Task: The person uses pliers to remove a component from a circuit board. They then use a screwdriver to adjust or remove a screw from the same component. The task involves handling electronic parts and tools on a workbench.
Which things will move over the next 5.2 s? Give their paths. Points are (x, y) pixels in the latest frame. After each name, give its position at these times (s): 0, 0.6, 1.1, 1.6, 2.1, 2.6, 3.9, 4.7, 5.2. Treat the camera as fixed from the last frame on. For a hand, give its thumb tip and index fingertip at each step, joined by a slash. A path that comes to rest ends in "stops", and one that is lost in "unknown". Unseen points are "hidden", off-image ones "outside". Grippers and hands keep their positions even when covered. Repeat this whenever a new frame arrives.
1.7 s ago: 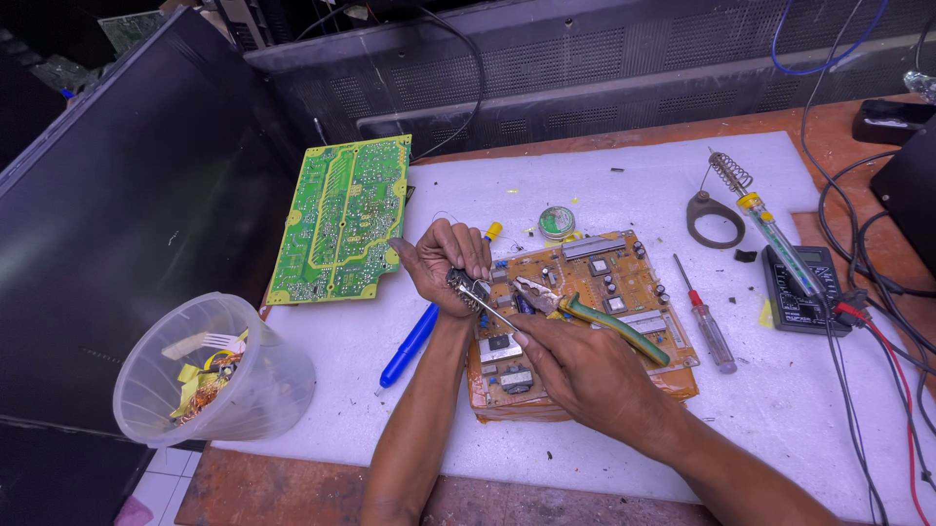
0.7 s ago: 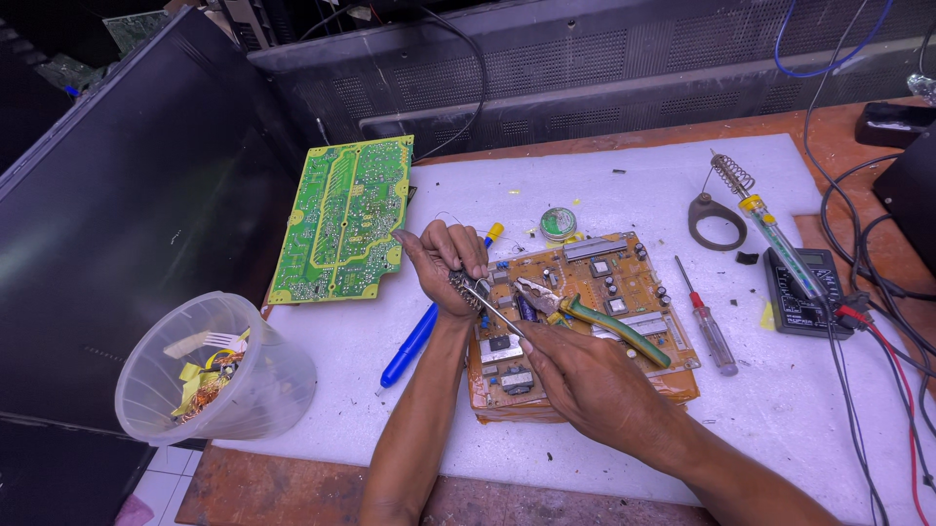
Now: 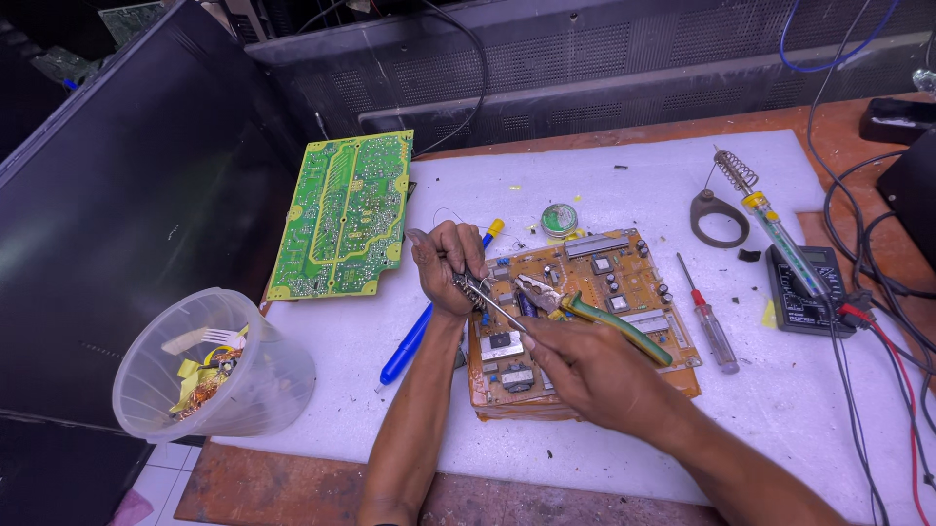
small black transformer with metal pins: (469, 288) (474, 294) (478, 297) (484, 284) (531, 299) (538, 259) (521, 247) (496, 237) (497, 236)
screwdriver with yellow and black handle: (521, 329) (532, 324) (539, 324) (545, 309) (582, 293) (597, 275) (576, 296) (555, 288) (553, 290)
left hand: (413, 232)/(458, 266) (431, 227)/(472, 270) (435, 219)/(477, 273) (469, 194)/(498, 253) (487, 220)/(580, 238) (512, 207)/(524, 243) (515, 210)/(515, 249) (473, 197)/(492, 234) (466, 202)/(480, 234)
right hand: (529, 351)/(510, 320) (560, 350)/(530, 309) (554, 337)/(532, 321) (557, 321)/(537, 307) (552, 301)/(543, 269) (570, 265)/(558, 264) (591, 312)/(576, 306) (569, 300)/(542, 289) (565, 303)/(542, 288)

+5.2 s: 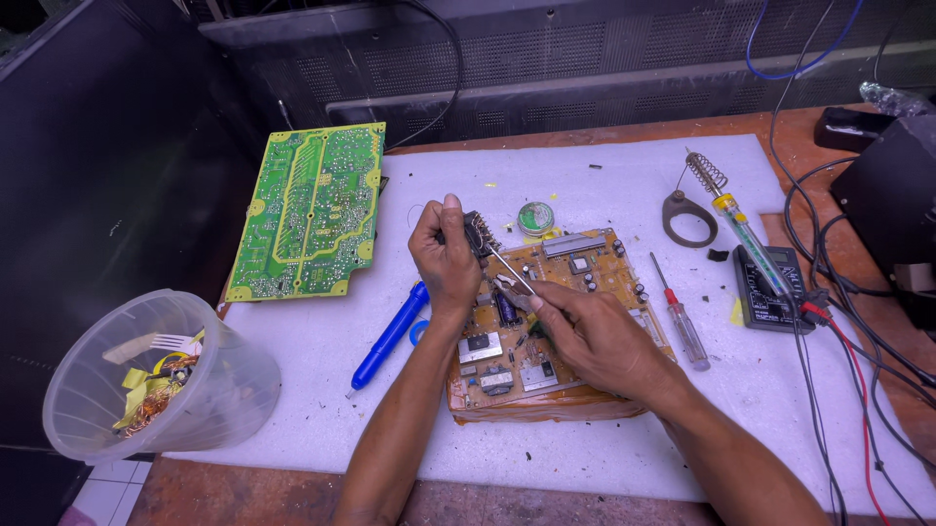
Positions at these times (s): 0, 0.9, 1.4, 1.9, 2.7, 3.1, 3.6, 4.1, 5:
small black transformer with metal pins: (474, 235) (476, 237) (470, 238) (470, 235) (470, 236) (465, 242) (455, 240) (462, 245) (464, 253)
screwdriver with yellow and black handle: (532, 292) (544, 292) (538, 291) (534, 290) (526, 287) (514, 286) (512, 284) (520, 292) (522, 295)
left hand: (442, 200)/(456, 233) (446, 198)/(460, 232) (434, 200)/(452, 231) (441, 196)/(462, 229) (440, 209)/(453, 233) (449, 210)/(457, 230) (441, 211)/(446, 229) (437, 215)/(441, 238) (444, 227)/(440, 257)
right hand: (545, 305)/(521, 290) (555, 304)/(532, 294) (548, 303)/(524, 294) (543, 300)/(517, 287) (533, 300)/(513, 288) (522, 301)/(510, 286) (532, 303)/(514, 281) (533, 309)/(512, 295) (534, 304)/(505, 307)

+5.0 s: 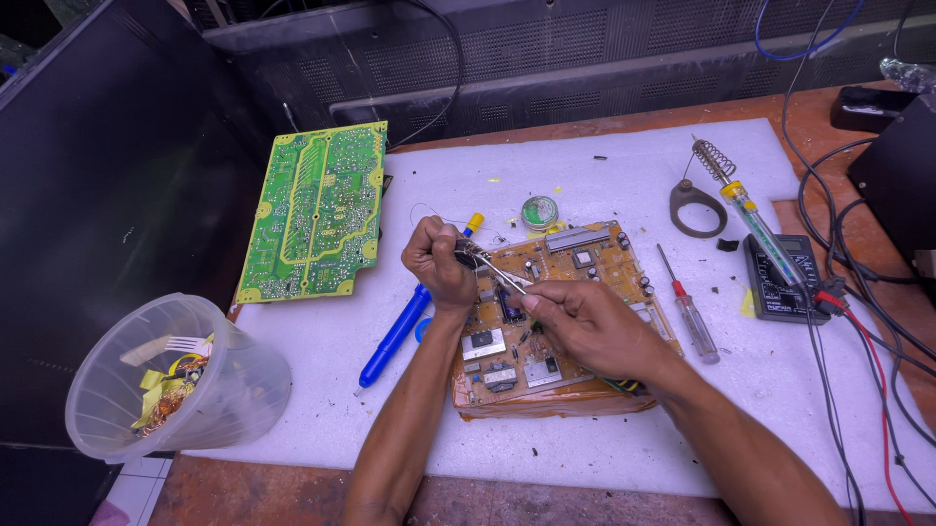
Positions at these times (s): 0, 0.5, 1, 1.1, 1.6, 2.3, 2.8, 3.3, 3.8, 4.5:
screwdriver with yellow and black handle: (524, 292) (506, 291) (501, 293) (500, 293) (507, 297) (508, 288) (510, 285) (512, 298) (522, 282) (509, 295)
left hand: (445, 226)/(442, 256) (433, 221)/(432, 247) (440, 221)/(444, 241) (445, 222)/(448, 240) (437, 223)/(443, 242) (434, 226)/(435, 254) (431, 226)/(448, 247) (446, 218)/(459, 241) (443, 223)/(464, 248) (461, 216)/(470, 242)
right hand: (535, 302)/(507, 305) (513, 307)/(497, 298) (509, 312)/(497, 297) (509, 311)/(497, 296) (516, 307)/(494, 293) (519, 304)/(489, 298) (515, 293)/(494, 308) (512, 306)/(497, 306) (524, 289)/(509, 304) (514, 305)/(505, 289)

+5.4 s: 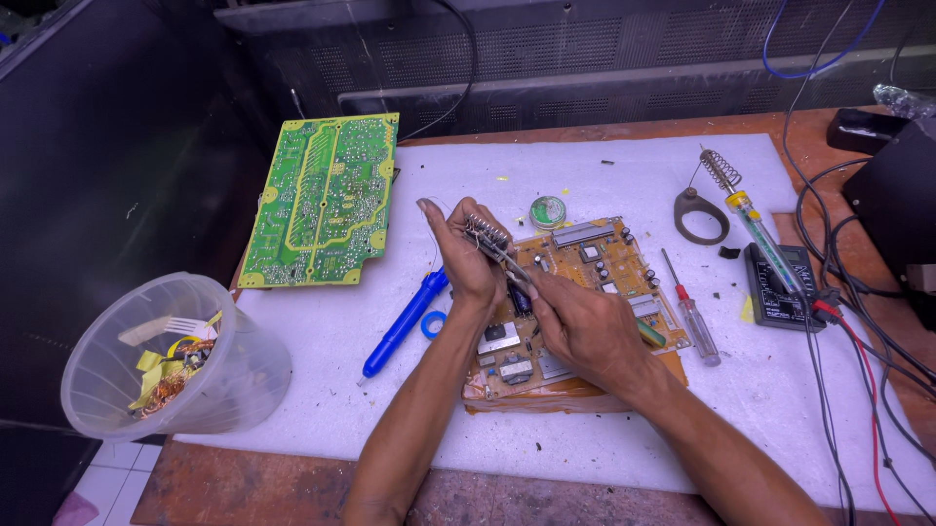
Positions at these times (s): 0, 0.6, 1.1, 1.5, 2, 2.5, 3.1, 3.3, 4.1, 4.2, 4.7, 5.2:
small black transformer with metal pins: (487, 235) (501, 224) (501, 226) (494, 239) (520, 247) (530, 250) (554, 231) (551, 235) (521, 223) (521, 224) (512, 237) (520, 247)
screwdriver with yellow and black handle: (528, 285) (533, 269) (572, 310) (527, 284) (537, 283) (603, 264) (603, 270) (600, 271) (580, 259) (575, 259) (572, 298) (578, 244)
left hand: (418, 206)/(480, 230) (468, 210)/(504, 220) (476, 209)/(505, 219) (454, 192)/(496, 232) (487, 198)/(524, 242) (475, 210)/(527, 244) (556, 236)/(557, 224) (550, 244)/(555, 224) (519, 232)/(529, 213) (515, 230)/(522, 213) (483, 224)/(514, 226) (469, 222)/(518, 243)
right hand: (537, 290)/(516, 271) (538, 276)/(521, 281) (552, 276)/(513, 272) (534, 285)/(544, 333) (541, 280)/(556, 315) (560, 268)/(559, 238) (584, 251)/(567, 230) (579, 252)/(559, 240) (590, 264)/(570, 275) (585, 261)/(564, 282) (556, 271)/(540, 304) (573, 242)/(577, 288)

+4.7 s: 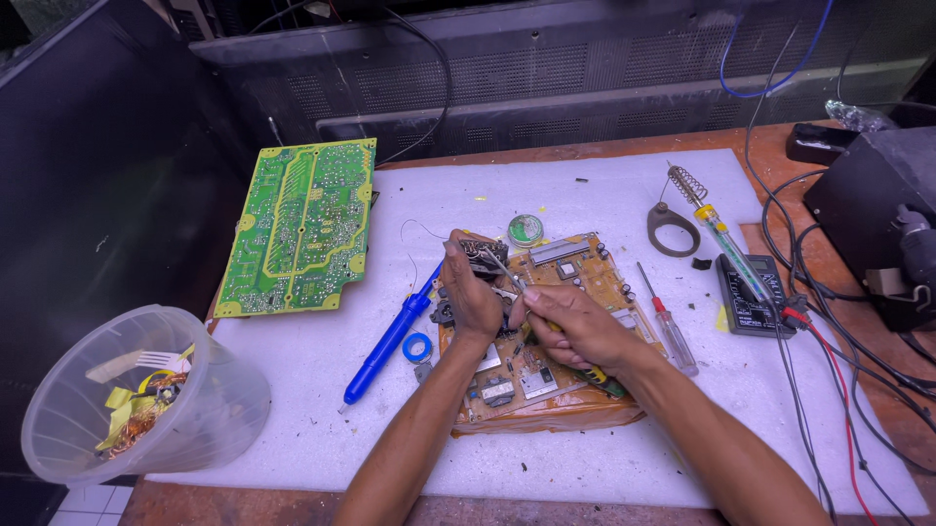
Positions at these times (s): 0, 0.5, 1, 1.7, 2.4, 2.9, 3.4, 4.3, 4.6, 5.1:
small black transformer with metal pins: (484, 259) (493, 268) (518, 256) (519, 249) (525, 239) (547, 267) (545, 268) (489, 286) (502, 300) (500, 304)
screwdriver with yellow and black handle: (546, 317) (550, 263) (572, 240) (589, 246) (657, 354) stops
pliers with green and yellow handles: (529, 329) (529, 329) (529, 329) (529, 329) (529, 329) (529, 329) (529, 329) (559, 312) (606, 338) (584, 337)
left hand: (455, 247)/(486, 247) (441, 246)/(491, 264) (494, 238)/(515, 243) (508, 254)/(515, 234) (520, 244)/(510, 233) (545, 271)/(531, 255) (537, 262)/(533, 250) (497, 286)/(482, 269) (494, 275)/(505, 279) (482, 272)/(494, 289)
right hand: (529, 291)/(514, 325) (543, 262)/(549, 307) (577, 250)/(550, 239) (594, 254)/(580, 238) (598, 302)/(600, 275) (559, 281)/(562, 264) (622, 270)/(616, 267) (578, 353)/(585, 334) (625, 373)/(631, 363) (593, 380)/(612, 365)

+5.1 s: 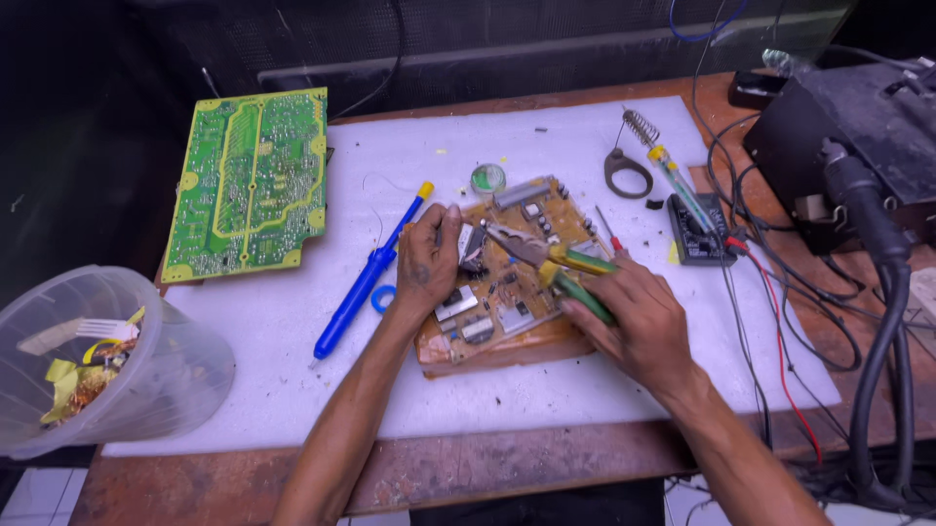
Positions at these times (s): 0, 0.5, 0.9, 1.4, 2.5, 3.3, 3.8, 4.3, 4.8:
small black transformer with metal pins: (471, 243) (485, 244) (457, 213) (449, 199) (442, 220) (439, 221) (440, 220) (510, 243) (428, 218)
pliers with green and yellow handles: (554, 264) (582, 270) (546, 247) (531, 252) stops
screwdriver with clear and red handle: (617, 247) (617, 247) (617, 247) (621, 246) (510, 280) (654, 247) (645, 266) (585, 229) (498, 210)
left hand: (452, 211)/(465, 229) (466, 206)/(471, 231) (450, 196)/(441, 182) (434, 178)/(431, 168) (413, 198)/(423, 207) (416, 194)/(422, 208) (419, 193)/(425, 207) (549, 232)/(544, 196) (473, 202)/(476, 177)
right hand: (563, 304)/(580, 290) (587, 308)/(593, 309) (541, 289)/(554, 266) (612, 240)/(618, 233) (495, 278)/(473, 245) (647, 249)/(641, 234) (636, 280)/(636, 261) (577, 233)/(572, 223) (491, 207)/(477, 197)

